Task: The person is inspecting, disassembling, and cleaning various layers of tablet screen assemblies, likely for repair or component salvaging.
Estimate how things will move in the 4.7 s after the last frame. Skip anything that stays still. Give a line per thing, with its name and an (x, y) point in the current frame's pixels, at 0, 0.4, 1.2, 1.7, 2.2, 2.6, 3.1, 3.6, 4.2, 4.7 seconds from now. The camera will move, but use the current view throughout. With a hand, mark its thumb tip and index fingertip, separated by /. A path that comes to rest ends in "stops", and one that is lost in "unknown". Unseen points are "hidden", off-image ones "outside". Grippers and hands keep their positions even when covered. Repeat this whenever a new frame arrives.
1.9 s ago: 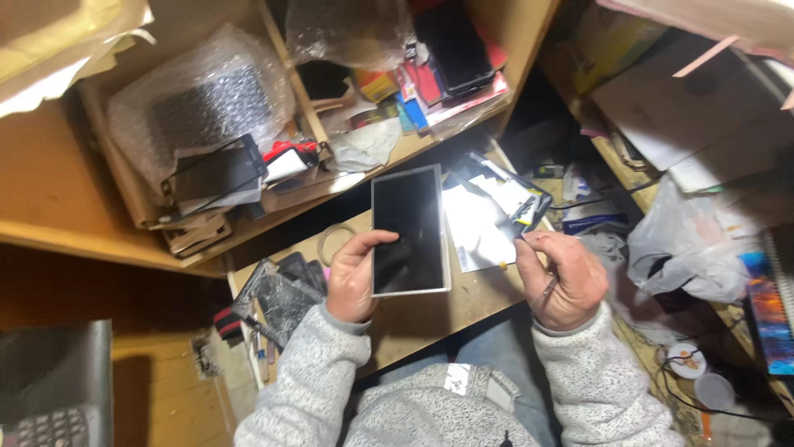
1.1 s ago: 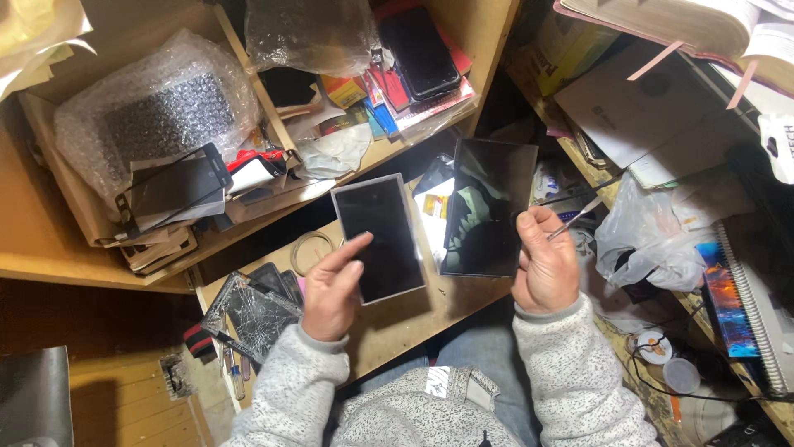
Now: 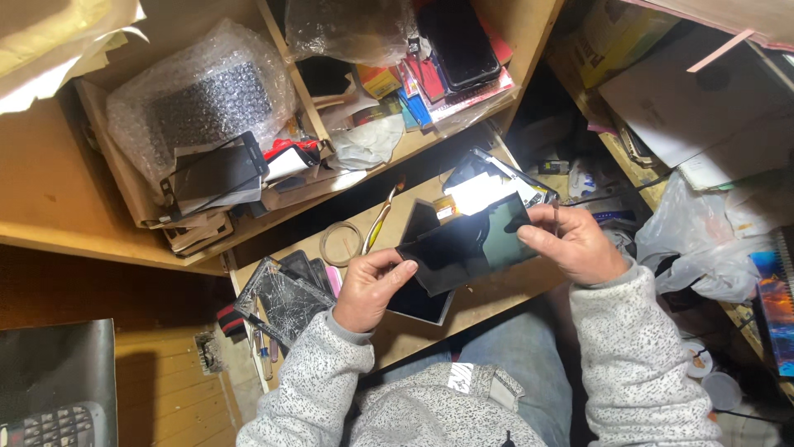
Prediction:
silver-framed LCD panel with metal back: (422, 298) (403, 254) (417, 246) (436, 254) (440, 256) (438, 256) stops
thin black glass screen layer: (469, 245) (477, 253) (474, 245) (442, 254) (445, 256) (443, 255) (437, 258) (434, 253) stops
thin metal pry tool: (556, 220) (577, 239) (517, 298) (495, 303) (495, 302) (496, 298) (470, 303) (487, 303) (490, 301) (492, 299)
left hand: (406, 265)/(409, 263) (394, 250)/(404, 240) (406, 258)/(402, 234) (407, 262)/(409, 240) (413, 267)/(412, 243) (410, 266)/(411, 244) (403, 266)/(407, 246) stops
right hand: (522, 230)/(514, 228) (527, 256)/(521, 259) (481, 300)/(473, 297) (459, 304)/(453, 320) (459, 307)/(463, 328) (461, 306)/(462, 329) (459, 306)/(471, 321) (472, 300)/(482, 320) (469, 305)/(489, 322) (473, 300)/(482, 322)

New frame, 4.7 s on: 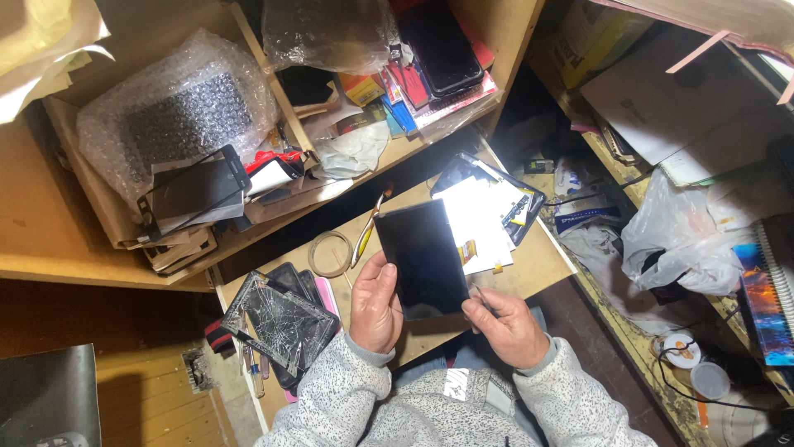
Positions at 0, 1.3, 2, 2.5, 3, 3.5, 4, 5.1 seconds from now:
silver-framed LCD panel with metal back: (423, 260) (443, 288) (431, 247) (414, 228) (411, 246) (406, 265) (416, 250) (375, 300)
thin black glass screen layer: (423, 260) (443, 289) (431, 247) (415, 227) (412, 245) (411, 264) (424, 239) (424, 289)
thin metal pry tool: (485, 302) (521, 229) (512, 189) (503, 259) (467, 275) (451, 277) (455, 246) hidden
left hand: (390, 269)/(390, 250) (407, 281)/(415, 258) (401, 250)/(404, 227) (384, 233)/(385, 210) (384, 255)/(388, 231) (379, 263)/(394, 238) (424, 288)/(413, 245) (341, 305)/(373, 271)
right hand: (466, 304)/(476, 325) (486, 240)/(475, 230) (485, 192)/(473, 183) (466, 272)/(462, 265) (446, 280)/(451, 262) (429, 286)/(434, 273) (423, 250)/(430, 201) (435, 260)/(429, 259)

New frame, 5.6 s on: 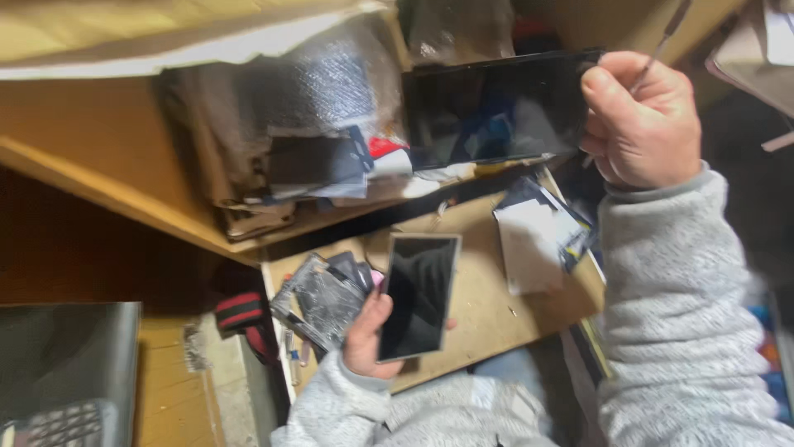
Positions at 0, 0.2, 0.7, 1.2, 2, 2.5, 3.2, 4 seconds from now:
silver-framed LCD panel with metal back: (419, 297) (406, 298) (425, 292) (514, 295) (605, 299) (637, 314) (625, 312) (589, 295)
thin black glass screen layer: (499, 109) (502, 213) (457, 305) (449, 331) stops
white backlight panel with grey back: (530, 243) (530, 243) (530, 243) (530, 243) (530, 243) (541, 241) (504, 239) (490, 246)
thin metal pry tool: (658, 56) (565, 150) (463, 254) (582, 300) (659, 327) (693, 348) (678, 348) (662, 318)
left hand: (390, 296)/(403, 266) (377, 300)/(397, 262) (393, 283)/(410, 260) (484, 286)/(489, 269) (573, 277)/(540, 236) (601, 280)/(543, 217) (537, 270)/(514, 223) (479, 262)/(509, 236)
right hand: (590, 78)/(598, 80) (547, 178)/(551, 181) (458, 260)/(459, 256) (551, 309)/(541, 294) (625, 315)/(628, 305) (657, 334)/(667, 322) (649, 335)/(656, 324) (616, 315)/(623, 303)

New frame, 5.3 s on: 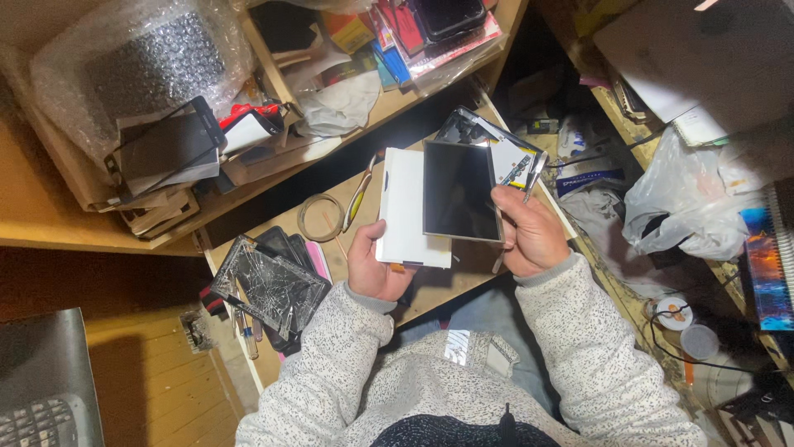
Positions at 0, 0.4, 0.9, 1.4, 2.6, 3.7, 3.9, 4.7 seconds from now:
silver-framed LCD panel with metal back: (462, 190) (477, 171) (490, 253) (497, 270) (483, 250) (460, 244) (459, 244) (449, 245)
white backlight panel with grey back: (409, 209) (420, 215) (418, 210) (423, 211) (435, 199) (430, 193) (429, 192) (413, 192)
thin metal pry tool: (526, 199) (544, 191) (549, 326) (555, 346) (547, 332) (510, 307) (507, 308) (503, 300)
left hand: (382, 229)/(405, 203) (394, 235)/(397, 197) (396, 233)/(394, 197) (400, 235)/(400, 199) (409, 235)/(405, 199) (414, 240)/(405, 199) (413, 241)/(404, 199) (421, 254)/(426, 240)
right hand: (497, 194)/(492, 198) (507, 190)/(507, 184) (541, 265)/(531, 252) (546, 276)/(544, 270) (529, 264)/(524, 257) (491, 257)/(484, 244) (489, 258)/(480, 246) (482, 267)/(477, 243)

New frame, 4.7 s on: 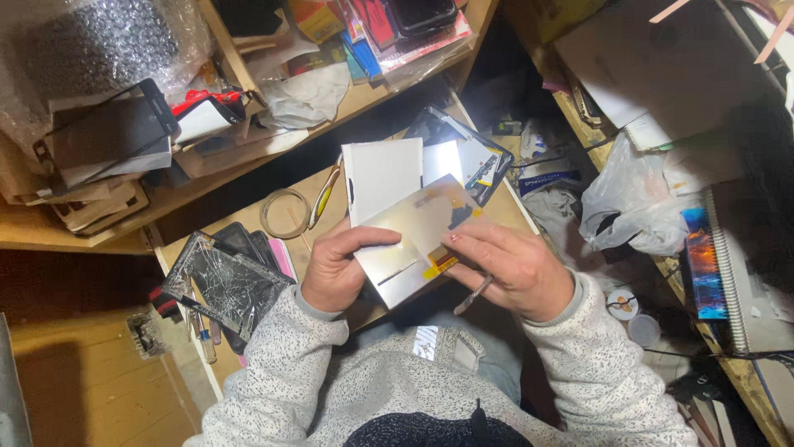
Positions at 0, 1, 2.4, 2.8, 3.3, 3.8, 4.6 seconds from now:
silver-framed LCD panel with metal back: (419, 241) (418, 243) (420, 237) (477, 215) (424, 233) (407, 241) (416, 242)
white backlight panel with grey back: (383, 186) (385, 188) (379, 187) (361, 215) (368, 220) (369, 229) (370, 231)
thin metal pry tool: (473, 296) (462, 305) (496, 227) (560, 210) (494, 196) (467, 208) (477, 204)
left hand: (391, 250)/(396, 235) (390, 248)/(391, 238) (391, 247)/(391, 228) (338, 227)/(303, 177) (348, 227)/(354, 199) (361, 234)/(372, 214) (349, 230)/(362, 211)
right hand: (452, 263)/(447, 239) (450, 266)/(446, 259) (458, 234)/(465, 257) (511, 211)/(523, 234) (457, 204)/(468, 230) (438, 207)/(444, 235) (450, 207)/(457, 237)

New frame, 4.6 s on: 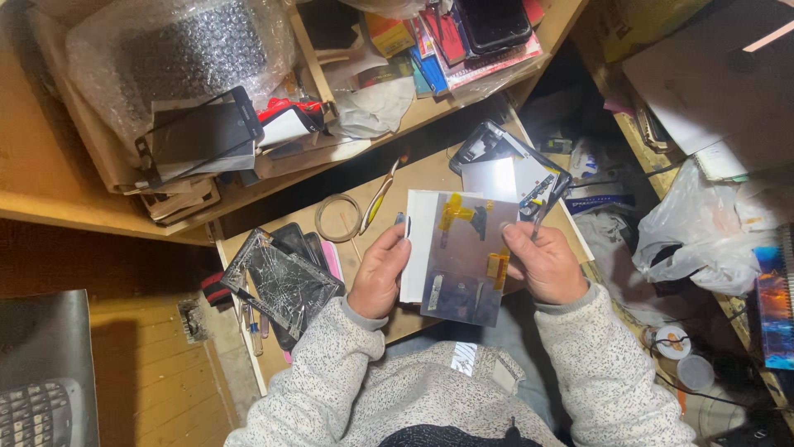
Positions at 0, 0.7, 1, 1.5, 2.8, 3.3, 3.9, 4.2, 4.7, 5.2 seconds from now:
silver-framed LCD panel with metal back: (469, 260) (489, 271) (487, 269) (497, 266) (493, 266) (512, 252) (525, 250) (590, 253) (615, 256) (506, 269)
white backlight panel with grey back: (423, 245) (391, 253) (389, 253) (420, 246) (403, 227) (422, 227) (421, 233) (403, 253) (406, 267) (427, 268)
thin metal pry tool: (536, 226) (567, 229) (565, 228) (572, 235) (569, 239) (584, 245) (603, 242) (683, 256) (714, 264) (577, 252)
left hand: (403, 242)/(416, 223) (358, 224)/(442, 223) (354, 223)/(442, 223) (395, 239)/(391, 209) (369, 240)/(368, 214) (400, 261)/(392, 225) (403, 263)/(398, 230) (391, 280)/(385, 247) (390, 300)/(389, 266) (412, 288)/(408, 257)
right hand: (507, 227)/(512, 258) (530, 233)/(539, 265) (529, 232)/(536, 265) (541, 231)/(543, 261) (536, 236)/(539, 264) (558, 231)/(557, 260) (577, 232)/(571, 262) (648, 244)/(631, 261) (680, 251)/(659, 270) (550, 245)/(551, 272)

